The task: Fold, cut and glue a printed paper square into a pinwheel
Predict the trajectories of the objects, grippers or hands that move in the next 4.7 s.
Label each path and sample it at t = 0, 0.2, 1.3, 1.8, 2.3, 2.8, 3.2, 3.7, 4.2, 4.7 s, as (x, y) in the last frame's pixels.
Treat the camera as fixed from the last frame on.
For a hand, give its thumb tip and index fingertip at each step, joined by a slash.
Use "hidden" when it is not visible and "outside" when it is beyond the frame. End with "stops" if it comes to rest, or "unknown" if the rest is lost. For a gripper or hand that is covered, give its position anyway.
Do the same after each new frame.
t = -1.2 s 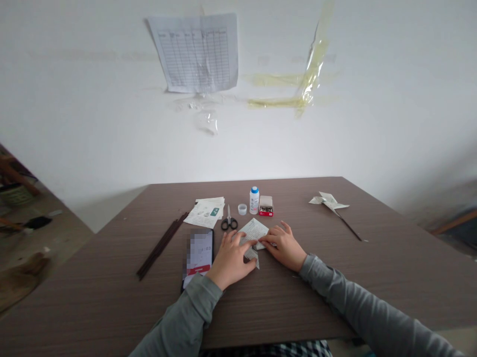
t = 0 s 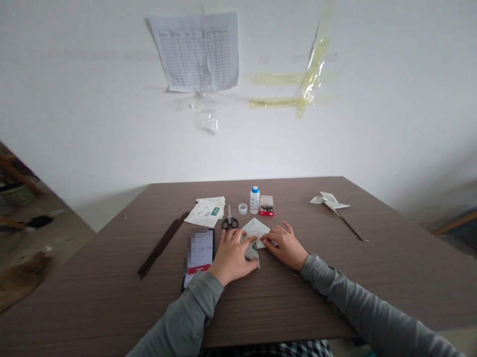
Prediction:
left hand: (254, 259)/(257, 238) (254, 260)/(257, 240) (256, 258)/(257, 243) (252, 253)/(257, 243) (252, 253)/(255, 241) (252, 253)/(255, 240) (252, 253)/(257, 241) (250, 250)/(257, 241) stops

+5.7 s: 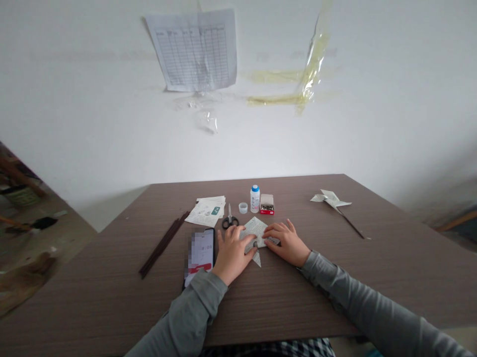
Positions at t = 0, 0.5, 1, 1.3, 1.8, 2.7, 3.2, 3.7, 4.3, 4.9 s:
left hand: (251, 248)/(256, 239) (250, 248)/(256, 240) (250, 248)/(257, 241) (249, 248)/(254, 235) (249, 246)/(254, 236) (249, 246)/(257, 236) (250, 247)/(258, 240) (245, 247)/(251, 233) (240, 245)/(250, 235) (239, 244)/(249, 237)
right hand: (264, 241)/(260, 242) (264, 242)/(259, 242) (263, 241)/(259, 242) (264, 241)/(259, 241) (264, 241)/(259, 241) (264, 241)/(260, 241) (264, 241)/(259, 242) (264, 241)/(260, 242) (272, 235)/(262, 235) (270, 241)/(260, 234)

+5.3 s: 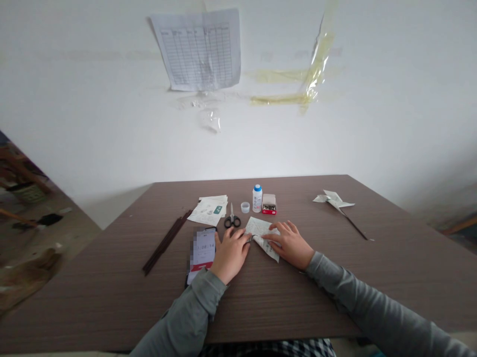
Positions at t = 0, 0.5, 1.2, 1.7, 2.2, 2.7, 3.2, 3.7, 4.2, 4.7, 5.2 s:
glue bottle with blue top: (257, 198) (257, 198) (257, 198) (257, 198) (257, 198) (257, 198) (257, 198) (255, 198) (263, 200) (275, 208) (273, 212)
right hand: (269, 242)/(258, 241) (270, 241)/(259, 235) (271, 242)/(261, 234) (273, 242)/(261, 234) (272, 242)/(259, 231) (275, 229)/(263, 217) (263, 211)/(252, 202) (262, 206)/(247, 197) (272, 203)/(255, 194) (280, 207)/(273, 196) (264, 220)/(265, 219)

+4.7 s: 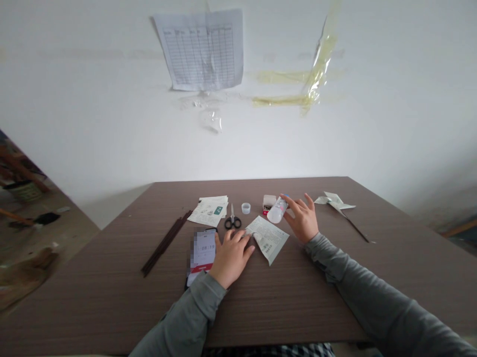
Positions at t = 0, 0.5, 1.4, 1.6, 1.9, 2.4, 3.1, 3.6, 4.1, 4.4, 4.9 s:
glue bottle with blue top: (278, 209) (276, 213) (270, 220) (269, 220) (269, 220) (269, 221) (277, 215) (282, 210) stops
left hand: (247, 246)/(252, 238) (253, 246)/(257, 230) (258, 253)/(259, 241) stops
right hand: (283, 208)/(276, 197) (267, 221)/(268, 220) (263, 230)/(265, 229) stops

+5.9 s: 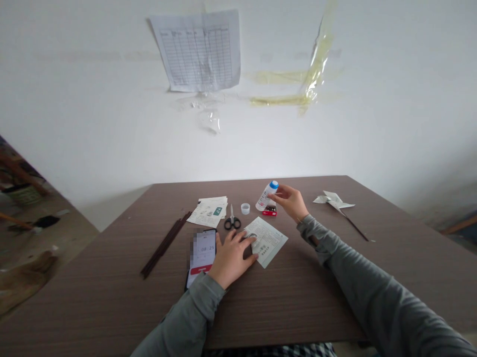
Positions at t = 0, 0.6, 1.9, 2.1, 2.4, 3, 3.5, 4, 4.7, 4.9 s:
right hand: (262, 194)/(268, 190) (253, 198)/(256, 192) (270, 243)/(265, 241) (269, 254)/(264, 251) (268, 254)/(262, 249) (272, 245)/(263, 247) (269, 238)/(262, 239) stops

